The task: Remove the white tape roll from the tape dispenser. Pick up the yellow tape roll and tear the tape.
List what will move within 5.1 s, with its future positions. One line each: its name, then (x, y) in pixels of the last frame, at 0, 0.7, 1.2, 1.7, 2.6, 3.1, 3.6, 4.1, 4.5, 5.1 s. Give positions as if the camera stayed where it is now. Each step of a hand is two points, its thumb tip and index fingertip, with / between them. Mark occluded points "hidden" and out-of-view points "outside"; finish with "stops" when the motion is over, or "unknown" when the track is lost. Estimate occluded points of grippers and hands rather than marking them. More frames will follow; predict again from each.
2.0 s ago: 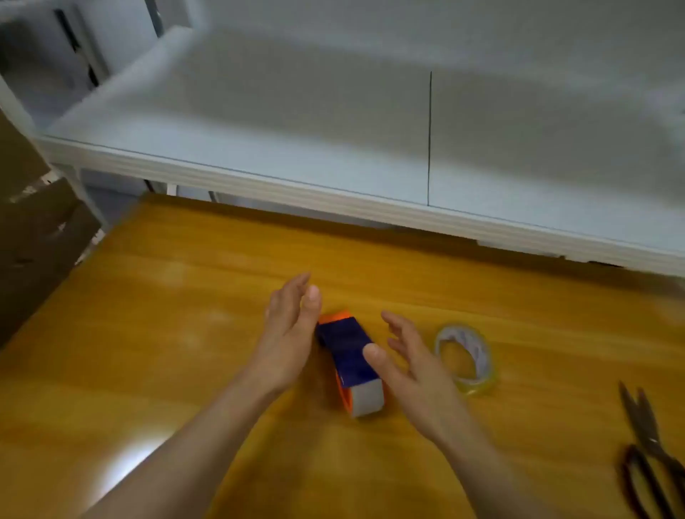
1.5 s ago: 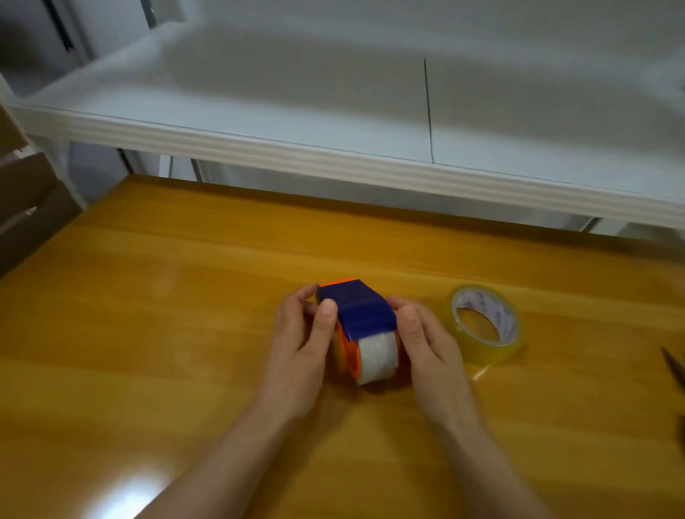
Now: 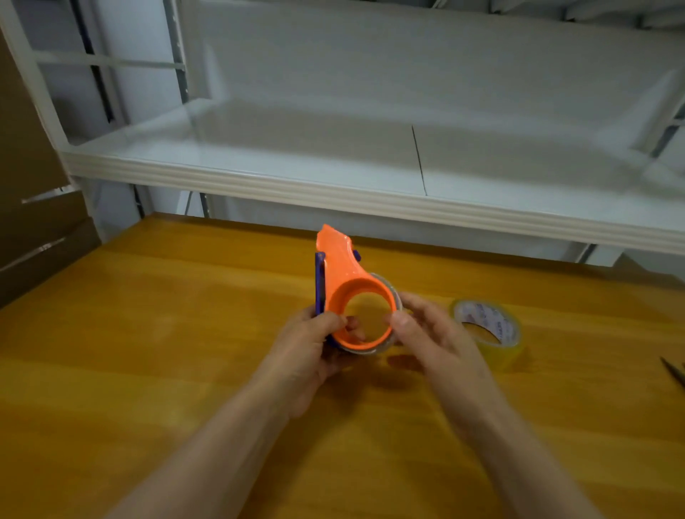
orange and blue tape dispenser: (348, 291) (342, 274) (341, 275) (318, 299) (279, 289) (252, 285) (281, 304) (309, 328) (312, 333) (320, 344)
white tape roll: (367, 314) (360, 311) (363, 309) (341, 325) (372, 280) (356, 283) (373, 286) stops
yellow tape roll: (487, 333) (487, 333) (487, 333) (487, 333) (487, 333) (487, 333) (487, 333) (487, 333) (487, 333) (476, 320)
left hand: (346, 324)/(355, 313) (343, 295)/(365, 289) (348, 303)/(350, 292) (326, 300)/(346, 305) (286, 299)/(299, 293) (268, 296)/(279, 286) (305, 309)/(315, 300) (304, 309)/(308, 323) (291, 317)/(281, 333) (313, 292)/(311, 314)
right hand: (390, 317)/(385, 292) (343, 364)/(360, 325) (354, 358)/(364, 331) (344, 374)/(336, 338) (377, 304)/(370, 295) (376, 294)/(366, 278) (335, 315)/(336, 304) (337, 348)/(340, 333) (329, 346)/(336, 335) (458, 345)/(475, 311)

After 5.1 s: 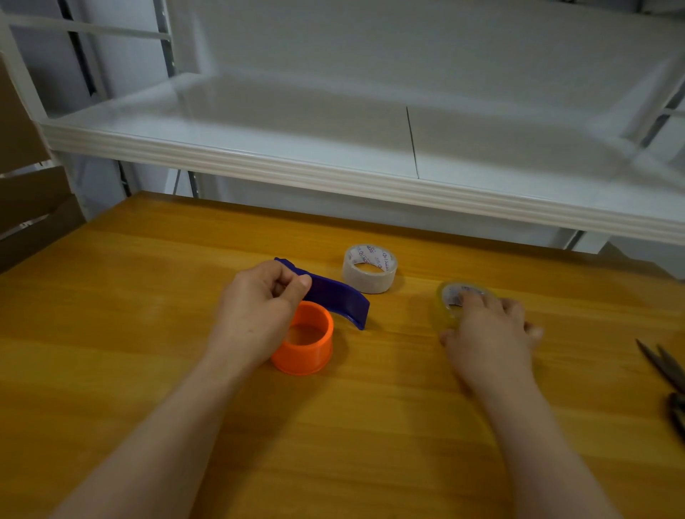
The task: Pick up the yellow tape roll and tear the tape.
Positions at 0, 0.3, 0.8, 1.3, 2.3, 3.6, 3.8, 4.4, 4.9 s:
yellow tape roll: (463, 304) (452, 300) (392, 265) (364, 274) (350, 282) (354, 280) (358, 285) stops
left hand: (304, 274)/(301, 295) (297, 266)/(298, 289) (334, 269)/(346, 276) (357, 295)/(350, 266) (350, 281)/(348, 280) (365, 286)/(366, 258) (363, 273)/(373, 260) (330, 253)/(363, 264) (339, 261)/(367, 270)
right hand: (446, 327)/(463, 295) (441, 322)/(450, 303) (393, 291)/(385, 271) (358, 308)/(356, 290) (373, 298)/(353, 299) (375, 297)/(373, 307) (381, 296)/(375, 305) (376, 300)/(374, 311) (377, 301)/(374, 312)

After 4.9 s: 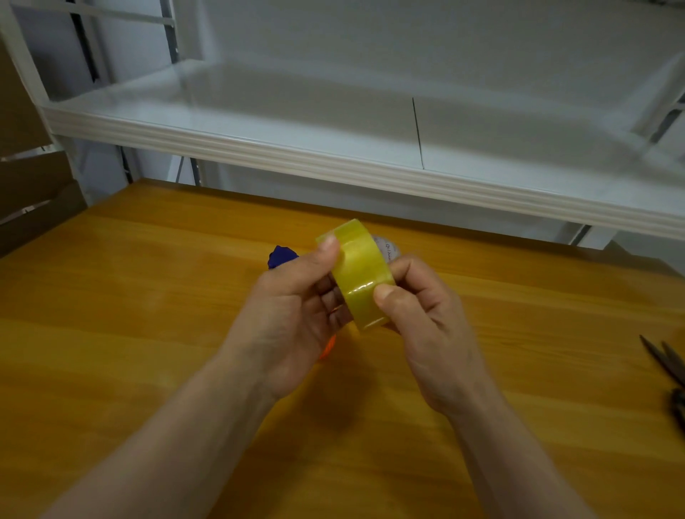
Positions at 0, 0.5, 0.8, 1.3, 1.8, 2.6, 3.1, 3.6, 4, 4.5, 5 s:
yellow tape roll: (359, 272) (360, 273) (371, 262) (372, 263) (360, 269) (372, 287) (374, 287) (374, 287) (374, 279) (392, 321) (366, 280)
left hand: (342, 245)/(371, 256) (347, 250)/(374, 262) (379, 277)/(385, 261) (379, 274)/(390, 259) (348, 253)/(371, 257) (355, 255)/(369, 261) (363, 261)/(365, 270) (362, 264)/(370, 272) (356, 256)/(371, 268) (373, 299)/(390, 275) (362, 266)/(353, 236)
right hand: (380, 287)/(377, 299) (383, 283)/(382, 298) (395, 279)/(391, 298) (396, 276)/(393, 297) (381, 284)/(369, 291) (387, 275)/(393, 313) (390, 264)/(384, 303) (383, 277)/(395, 307) (389, 268)/(388, 289) (400, 289)/(396, 295) (386, 263)/(366, 296)

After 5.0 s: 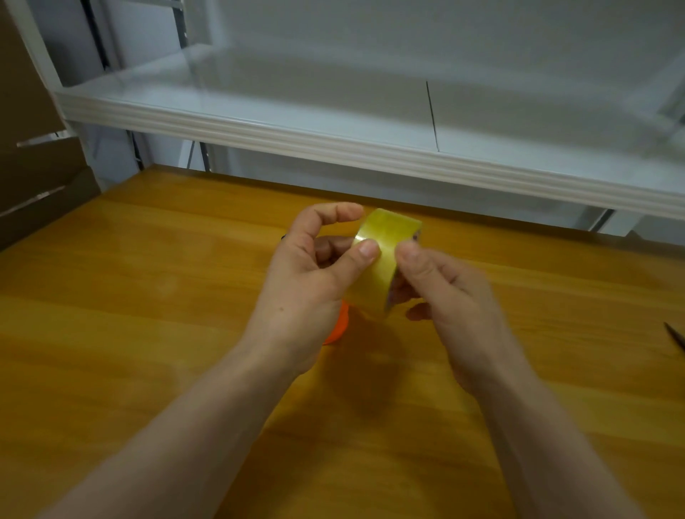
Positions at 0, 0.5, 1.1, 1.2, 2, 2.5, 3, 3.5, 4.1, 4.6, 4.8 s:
yellow tape roll: (382, 259) (392, 260) (392, 262) (392, 264) (398, 264) stops
left hand: (378, 245)/(369, 214) (373, 242)/(377, 227) (370, 244)/(370, 240) (360, 238)/(368, 230) (378, 253)/(371, 197) (383, 250)/(378, 246) (375, 258)/(373, 257) (379, 255)/(373, 244) (376, 247)/(372, 238) (379, 254)/(371, 252) (379, 251)/(370, 237)
right hand: (403, 241)/(382, 277) (389, 258)/(374, 243) (389, 261)/(373, 248) (391, 260)/(374, 248) (396, 258)/(376, 260) (407, 253)/(385, 253) (400, 259)/(383, 267) (396, 256)/(380, 259) (394, 259)/(382, 264) (398, 258)/(383, 267) (399, 258)/(381, 261)

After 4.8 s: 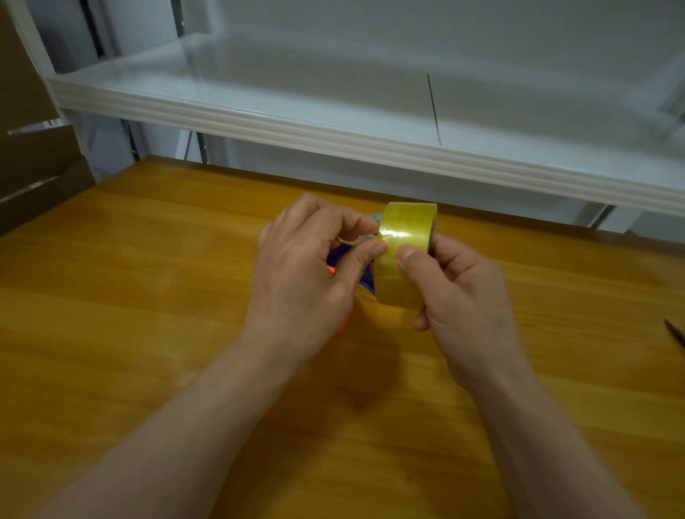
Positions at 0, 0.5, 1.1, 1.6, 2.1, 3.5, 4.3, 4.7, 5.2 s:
yellow tape roll: (406, 253) (402, 252) (405, 257) (415, 252) (418, 255) (410, 240) stops
left hand: (382, 242)/(372, 228) (360, 250)/(357, 248) (369, 235)/(371, 220) (412, 279)/(401, 210) (414, 289)/(409, 221) (386, 246)/(380, 241) (369, 249)/(357, 254) (376, 248)/(371, 242) (368, 252)/(364, 253)
right hand: (402, 250)/(383, 252) (389, 260)/(387, 277) (405, 249)/(384, 248) (407, 249)/(387, 227) (413, 269)/(384, 239) (399, 272)/(387, 239) (391, 275)/(386, 255) (388, 270)/(388, 257) (387, 271)/(386, 262)

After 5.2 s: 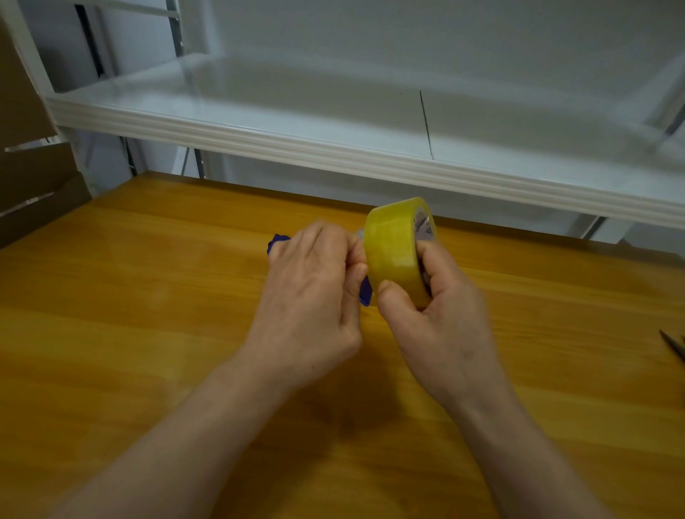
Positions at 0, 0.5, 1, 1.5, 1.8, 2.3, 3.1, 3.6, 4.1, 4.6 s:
yellow tape roll: (399, 251) (406, 253) (400, 256) (397, 255) (406, 252) (393, 253) (396, 254) (387, 256) (398, 270) (416, 275)
left hand: (360, 267)/(356, 268) (366, 263)/(363, 263) (364, 273)/(354, 273) (370, 270)/(358, 269) (379, 270)/(362, 238) (374, 263)/(366, 264) (377, 261)/(368, 257) (360, 254)/(356, 263) (376, 259)/(375, 269) (265, 211)/(265, 217)
right hand: (379, 286)/(379, 277) (380, 283)/(381, 271) (373, 290)/(378, 281) (377, 287)/(376, 276) (384, 274)/(382, 263) (374, 283)/(371, 270) (375, 279)/(373, 265) (374, 277)/(372, 267) (385, 274)/(388, 248) (423, 256)/(423, 258)

